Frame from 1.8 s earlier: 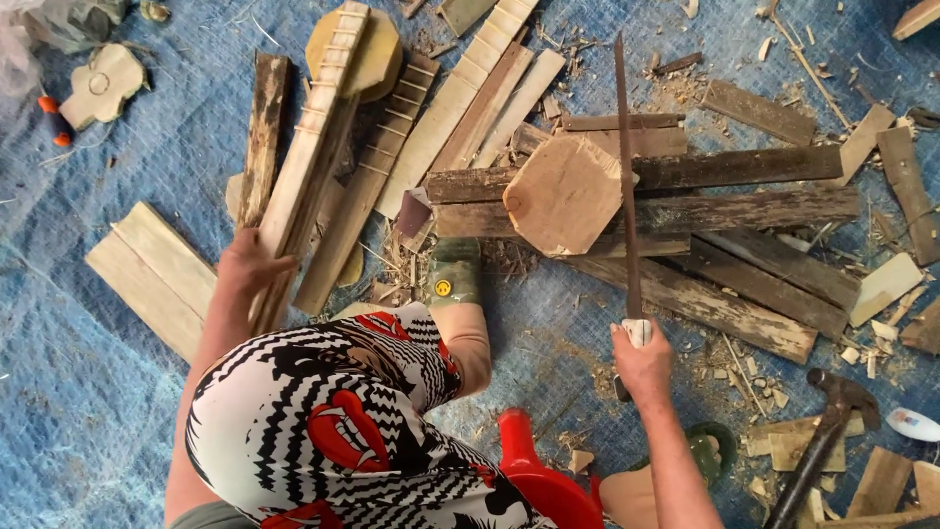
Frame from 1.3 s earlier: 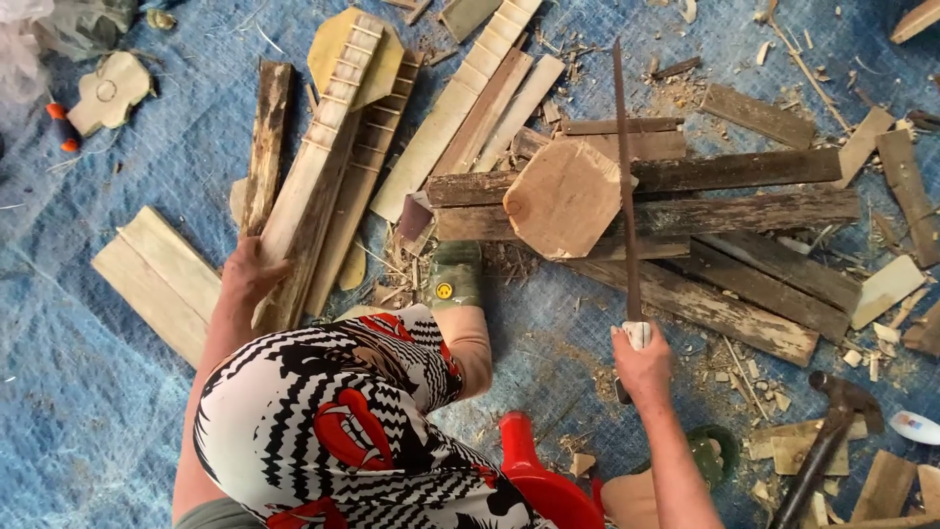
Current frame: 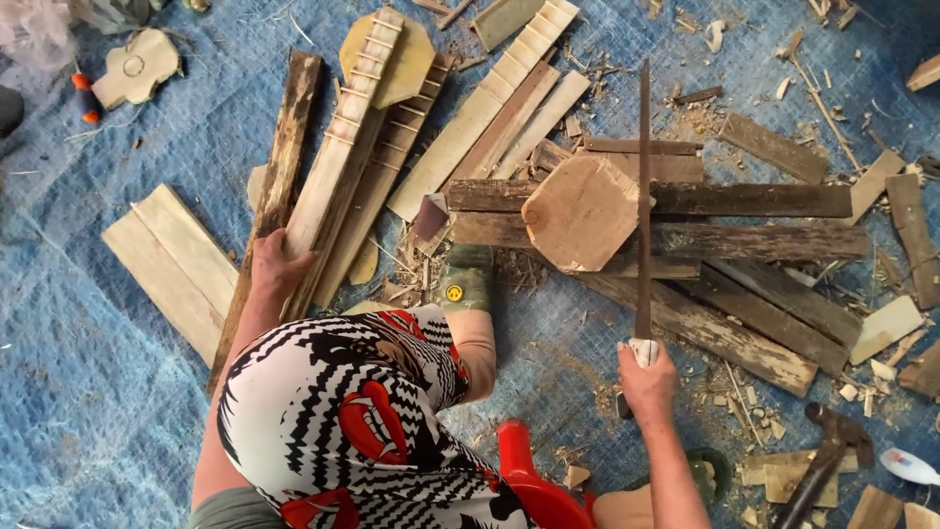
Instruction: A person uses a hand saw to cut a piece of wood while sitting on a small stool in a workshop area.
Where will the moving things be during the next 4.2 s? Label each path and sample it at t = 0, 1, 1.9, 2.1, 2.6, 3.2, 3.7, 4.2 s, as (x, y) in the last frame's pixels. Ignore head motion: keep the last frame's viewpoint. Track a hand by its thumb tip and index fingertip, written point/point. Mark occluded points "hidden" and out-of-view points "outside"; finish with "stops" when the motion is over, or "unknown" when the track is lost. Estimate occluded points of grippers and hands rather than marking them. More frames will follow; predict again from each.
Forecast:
hand saw with white-wrapped handle: (645, 242) (643, 237) (641, 238) (647, 241) (658, 211) (657, 212) (654, 213) (650, 234)
pale fretted wooden neck: (329, 169) (324, 179) (324, 179) (324, 179) (311, 197) (370, 241) (374, 256) (385, 254)
brown fretted wooden neck: (379, 182) (378, 178) (399, 178) stops
left hand: (315, 258)/(289, 232) (358, 261)/(345, 248) (368, 273)/(367, 266) (394, 290)/(390, 268) (317, 281)/(279, 267) (363, 331)/(329, 312) (378, 327)/(339, 303) (319, 289)/(293, 257)
right hand: (621, 347)/(632, 348) (617, 346)/(633, 344) (617, 346)/(633, 342) (624, 346)/(632, 356) (663, 340)/(658, 344) (658, 350)/(656, 344) (647, 351)/(647, 347) (631, 348)/(642, 354)

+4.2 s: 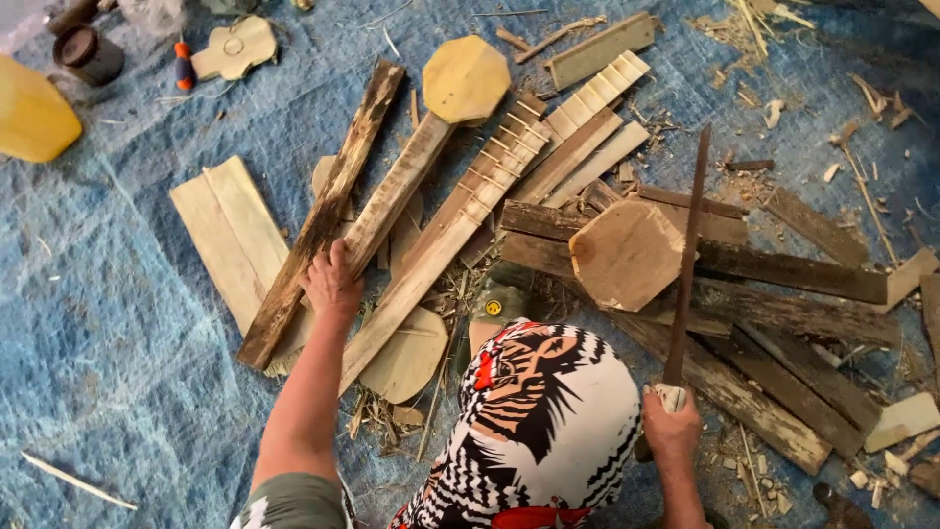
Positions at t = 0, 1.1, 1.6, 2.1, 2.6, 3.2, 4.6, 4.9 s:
pale fretted wooden neck: (436, 260) (436, 260) (436, 260) (436, 260) (436, 260) (436, 260) (440, 203) (443, 202)
pair of wooden instrument frames with yellow octagonal heads: (419, 151) (376, 115) (384, 112) (416, 133) (415, 146) (419, 147) (429, 145) (429, 145)
left hand: (360, 280)/(343, 245) (324, 235)/(323, 217) (340, 248)/(333, 220) (350, 263)/(339, 221) (352, 271)/(342, 229) (379, 252)/(364, 207) (414, 253)/(398, 229) (422, 263)/(408, 238)
right hand: (651, 393)/(660, 401) (647, 388)/(653, 395) (648, 391)/(656, 393) (651, 391)/(657, 392) (648, 389)/(661, 389) (640, 387)/(648, 396) (633, 386)/(657, 383) (630, 384)/(650, 383)

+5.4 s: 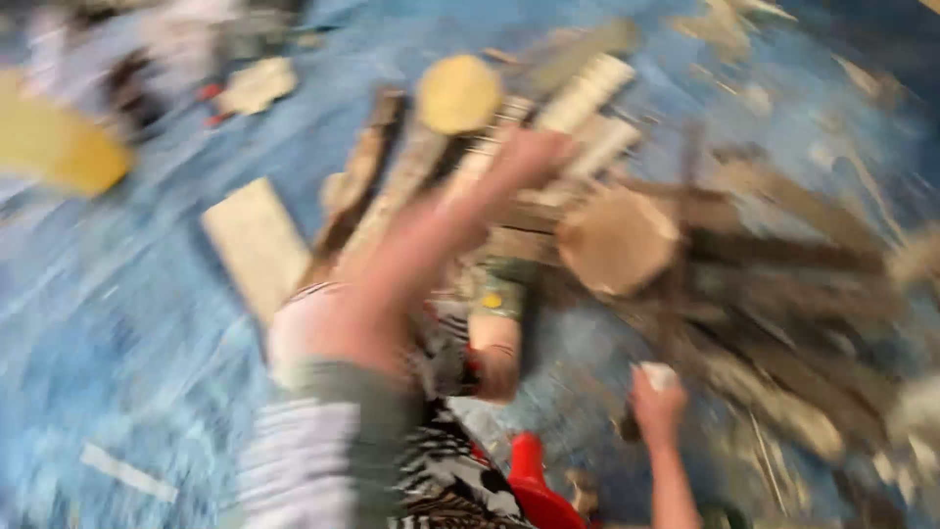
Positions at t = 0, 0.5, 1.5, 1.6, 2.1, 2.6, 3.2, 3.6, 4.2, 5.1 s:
hand saw with white-wrapped handle: (679, 272) (662, 262) (644, 256) (643, 253) (643, 255) (644, 288) (641, 278) (641, 266) (642, 266) (645, 253)
brown octagonal wooden block: (617, 241) (595, 230) (584, 232) stops
left hand: (575, 147)/(563, 153) (645, 227)/(646, 193) (625, 218)/(619, 192) (626, 219)/(619, 193) (627, 219)/(620, 194) (635, 210)/(626, 186) (632, 212)/(623, 187) (630, 217)/(623, 194) stops
right hand: (637, 368)/(643, 382) (631, 362)/(641, 382) (614, 352)/(627, 352) (611, 346)/(624, 346) (613, 351)/(629, 351) (621, 392)/(626, 399) (616, 373)/(621, 374) (610, 366)/(622, 371) (607, 364)/(622, 372) (608, 347)/(627, 352)

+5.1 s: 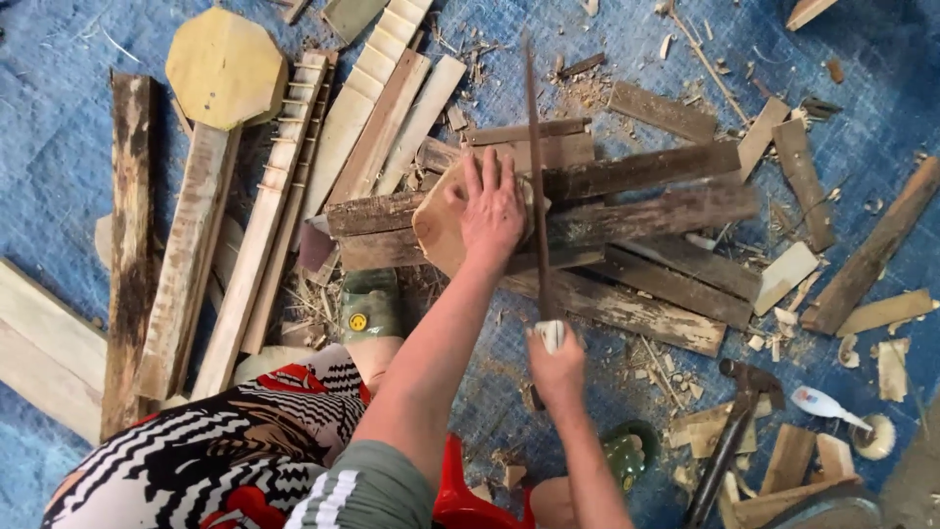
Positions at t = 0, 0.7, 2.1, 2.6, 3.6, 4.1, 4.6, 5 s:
hand saw with white-wrapped handle: (540, 220) (545, 227) (544, 243) (540, 231) (548, 259) (544, 272) stops
left hand: (516, 188)/(506, 159) (523, 188)/(508, 173) (489, 160)/(475, 162) (521, 203)/(506, 168) (527, 201)/(508, 166) stops
right hand: (520, 336)/(542, 330) (534, 330)/(538, 331) (516, 346)/(544, 334) (527, 335)/(557, 323) (539, 375)/(547, 373) (539, 392)/(567, 374) (540, 387)/(553, 371) (538, 388)/(562, 369)

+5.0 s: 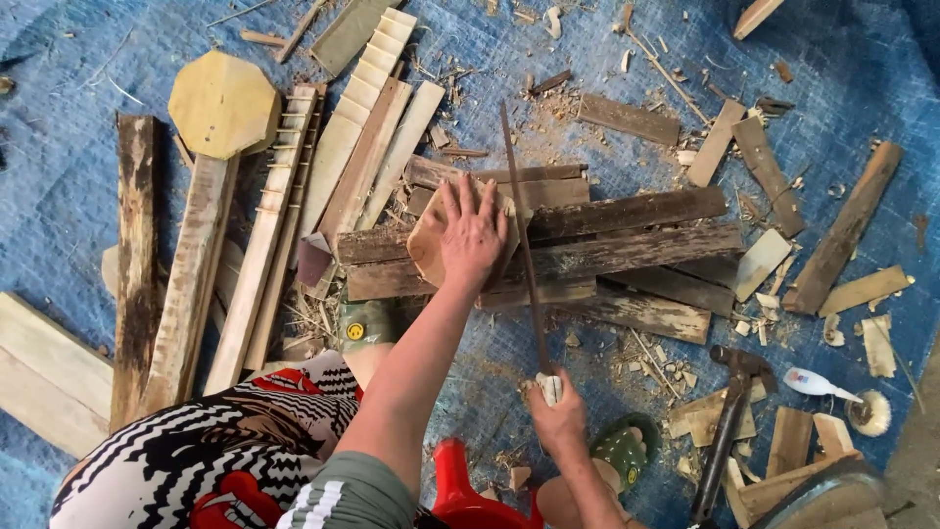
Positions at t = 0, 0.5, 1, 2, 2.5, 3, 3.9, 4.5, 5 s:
hand saw with white-wrapped handle: (529, 273) (528, 274) (528, 273) (525, 241) (524, 242) (523, 232) (528, 225) (550, 303) (551, 322)
right hand: (532, 387)/(555, 368) (530, 387)/(541, 373) (531, 387)/(540, 373) (513, 348)/(535, 333) (511, 346)/(539, 336) (510, 334)/(541, 325) (526, 330)/(552, 323) (554, 418)/(564, 406) (557, 438)/(578, 419)

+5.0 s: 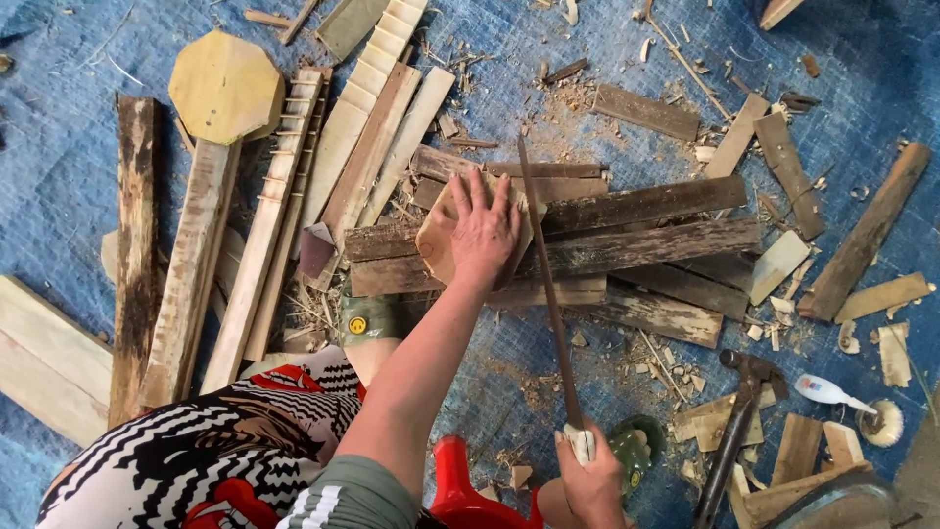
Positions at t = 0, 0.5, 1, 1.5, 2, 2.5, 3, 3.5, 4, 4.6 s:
hand saw with white-wrapped handle: (557, 320) (551, 301) (541, 250) (538, 224) (538, 223) (540, 234) (544, 243) (546, 244) (548, 228) (542, 215)
left hand: (520, 207)/(504, 174) (519, 209)/(504, 176) (517, 209)/(506, 183) (518, 211)/(509, 184) (518, 211)/(508, 183) (519, 208)/(510, 183) (521, 208)/(511, 185) (521, 206)/(512, 184) (527, 209)/(521, 187) (526, 206)/(518, 177)
right hand: (559, 440)/(582, 420) (554, 414)/(570, 402) (533, 357)/(557, 350) (525, 336)/(552, 329) (529, 336)/(547, 329) (536, 350)/(550, 343) (531, 357)/(558, 354) (541, 360)/(557, 361) (536, 337)/(556, 328) (534, 329)/(550, 316)

